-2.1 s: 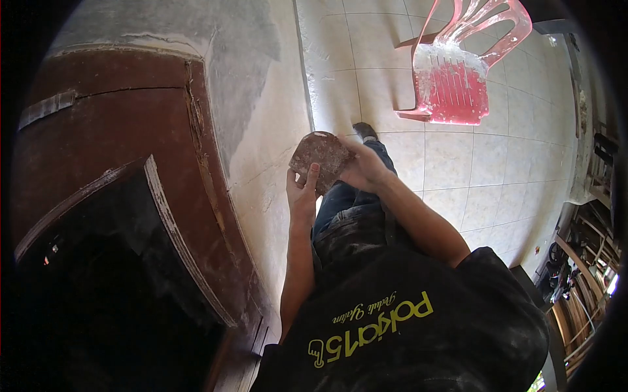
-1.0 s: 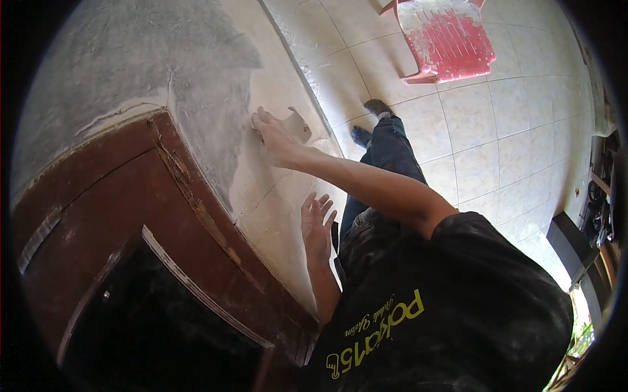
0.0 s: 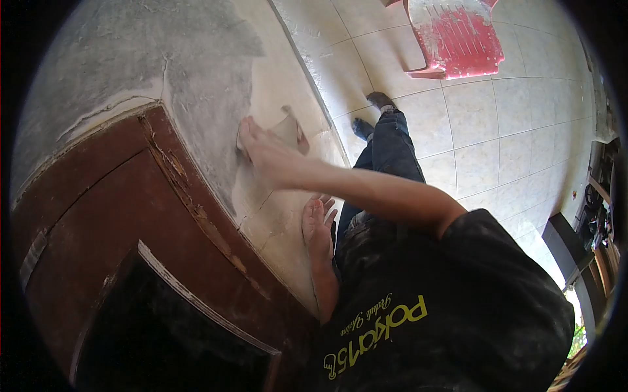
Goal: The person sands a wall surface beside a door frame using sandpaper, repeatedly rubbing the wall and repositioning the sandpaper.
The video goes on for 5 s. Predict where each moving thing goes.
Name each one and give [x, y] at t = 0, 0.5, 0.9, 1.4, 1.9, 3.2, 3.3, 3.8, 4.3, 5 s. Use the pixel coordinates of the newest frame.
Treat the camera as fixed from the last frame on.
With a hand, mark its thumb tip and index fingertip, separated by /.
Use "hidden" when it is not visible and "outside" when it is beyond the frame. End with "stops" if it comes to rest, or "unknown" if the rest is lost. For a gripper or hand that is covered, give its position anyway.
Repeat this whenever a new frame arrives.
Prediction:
small worn sandpaper piece: [280, 134] [284, 121] [285, 122] [335, 170] [274, 120] [243, 110] [251, 120] [254, 139] [265, 135] [259, 132]
left hand: [317, 202]/[319, 194] [318, 201]/[322, 193] [321, 197]/[321, 188] [321, 179]/[319, 178] [258, 149]/[260, 138] [236, 145]/[236, 130] [242, 155]/[242, 141] [240, 173]/[239, 156] [245, 160]/[250, 148] [243, 160]/[252, 148]
right hand: [258, 152]/[251, 113] [258, 144]/[252, 109] [272, 139]/[263, 122] [341, 162]/[330, 157] [447, 110]/[445, 105] [459, 99]/[457, 98] [454, 94]/[452, 92] [450, 94]/[449, 93] [437, 85]/[435, 83] [442, 89]/[440, 88]

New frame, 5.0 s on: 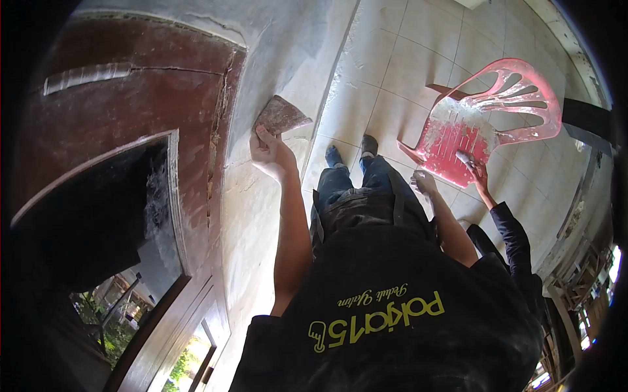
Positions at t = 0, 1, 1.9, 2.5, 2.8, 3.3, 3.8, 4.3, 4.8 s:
small worn sandpaper piece: [282, 117] [267, 133] [259, 117] [269, 104] [268, 153] [302, 149] [339, 148] [348, 152] [322, 170]
dark brown curled sandpaper piece: hidden hidden [458, 162] [458, 162] [458, 162] [458, 162] [458, 162] [435, 150] [370, 125]
left hand: [259, 126]/[268, 122] [287, 186]/[284, 181] [280, 194]/[281, 189] [275, 193]/[276, 188] [262, 174]/[280, 166] [293, 164]/[295, 163] [320, 167]/[321, 169] [327, 168]/[328, 171] [318, 177]/[319, 176]
right hand: [412, 172]/[412, 170] [251, 138]/[257, 108] [255, 121]/[271, 105] [269, 104]/[276, 102] [276, 149]/[274, 157] [438, 144]/[455, 151] [451, 157]/[464, 169] [441, 145]/[445, 145] [371, 117]/[365, 122]

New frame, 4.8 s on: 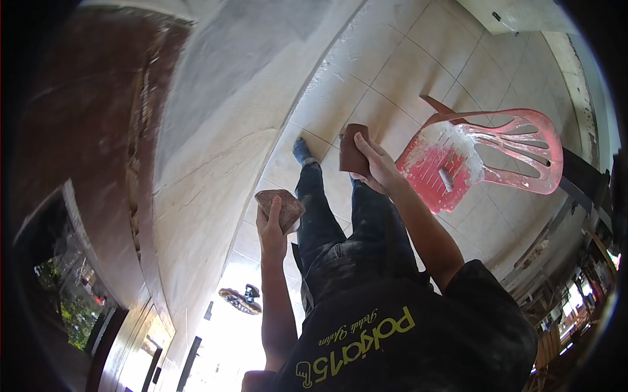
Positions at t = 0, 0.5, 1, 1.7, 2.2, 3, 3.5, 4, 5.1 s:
small worn sandpaper piece: [281, 208] [303, 210] [314, 202] [306, 199] [310, 207] [445, 168] stops
dark brown curled sandpaper piece: [354, 149] [314, 178] [397, 166] [442, 152] stops
large dusty sandpaper sheet: [446, 180] [446, 180] [446, 180] [443, 176] [400, 157] [395, 147] [302, 174] [270, 163] [235, 146]
left hand: [276, 199]/[278, 194] [290, 215]/[299, 202] [312, 193]/[315, 188] [295, 186]/[304, 197] [307, 195]/[315, 194] [402, 174]/[391, 149] [277, 172]/[288, 161] [255, 185]/[276, 171] [221, 208]/[227, 201]
right hand: [358, 139]/[347, 140] [307, 176]/[306, 182] [400, 162]/[397, 155] [441, 180]/[450, 177] [407, 156]/[399, 151] [403, 139]/[398, 130] [321, 157]/[307, 156] [268, 162]/[269, 146] [217, 130]/[233, 109]

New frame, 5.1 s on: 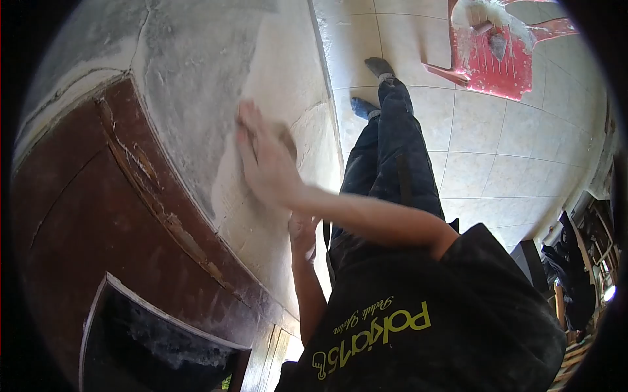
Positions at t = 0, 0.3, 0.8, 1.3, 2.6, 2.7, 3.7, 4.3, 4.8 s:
large dusty sandpaper sheet: [272, 137] [271, 127] [299, 152] [327, 174] [349, 197] [339, 187] [289, 131] [269, 142] [265, 142]
left hand: [307, 204]/[311, 194] [313, 208]/[314, 197] [277, 157]/[297, 135] [312, 184]/[319, 167] [344, 202]/[316, 162] [327, 191]/[299, 159] [305, 192]/[304, 179] [312, 194]/[314, 185] [306, 192]/[309, 187]
right hand: [242, 135]/[247, 107] [241, 120]/[249, 96] [310, 133]/[293, 132] [345, 154]/[330, 155] [350, 185]/[358, 183] [342, 177]/[348, 179] [271, 137]/[269, 111] [245, 138]/[246, 104] [235, 140]/[242, 103]

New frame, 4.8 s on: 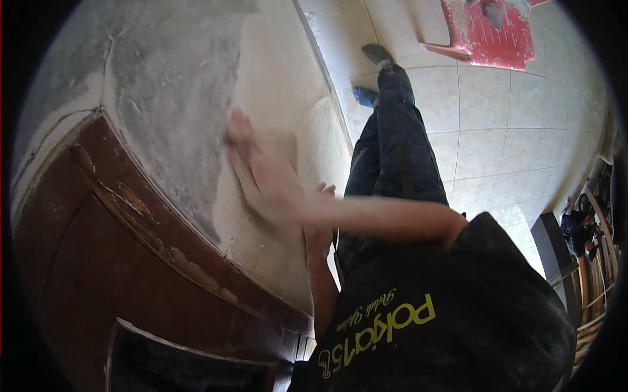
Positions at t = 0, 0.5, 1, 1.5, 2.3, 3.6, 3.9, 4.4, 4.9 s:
large dusty sandpaper sheet: [263, 152] [270, 164] [264, 143] [285, 127] [276, 154] [273, 157] [271, 144] stops
left hand: [318, 195]/[320, 188] [315, 191]/[319, 182] [317, 195]/[321, 184] [310, 198]/[317, 183] [320, 203]/[318, 186] [315, 218]/[320, 205] [316, 219]/[320, 207] [317, 214]/[321, 202] [317, 211]/[323, 201]
right hand: [230, 155]/[232, 114] [243, 175]/[238, 137] [242, 147]/[236, 119] [290, 95]/[268, 102] [240, 159]/[240, 124] [238, 158]/[236, 128] [236, 148]/[236, 124] [238, 146]/[238, 123] [236, 152]/[239, 125]

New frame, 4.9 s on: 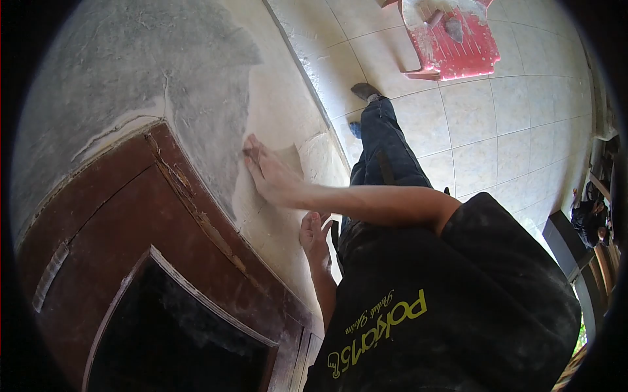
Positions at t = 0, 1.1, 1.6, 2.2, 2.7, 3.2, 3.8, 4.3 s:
large dusty sandpaper sheet: [273, 160] [273, 175] [270, 146] [273, 161] [272, 171] [269, 174] [263, 174] [267, 182]
right hand: [249, 161]/[251, 145] [249, 170]/[249, 149] [246, 148]/[252, 133] [250, 157]/[249, 149] [247, 171]/[248, 150] [248, 180]/[243, 159] [241, 172]/[240, 153] [241, 180]/[241, 153]

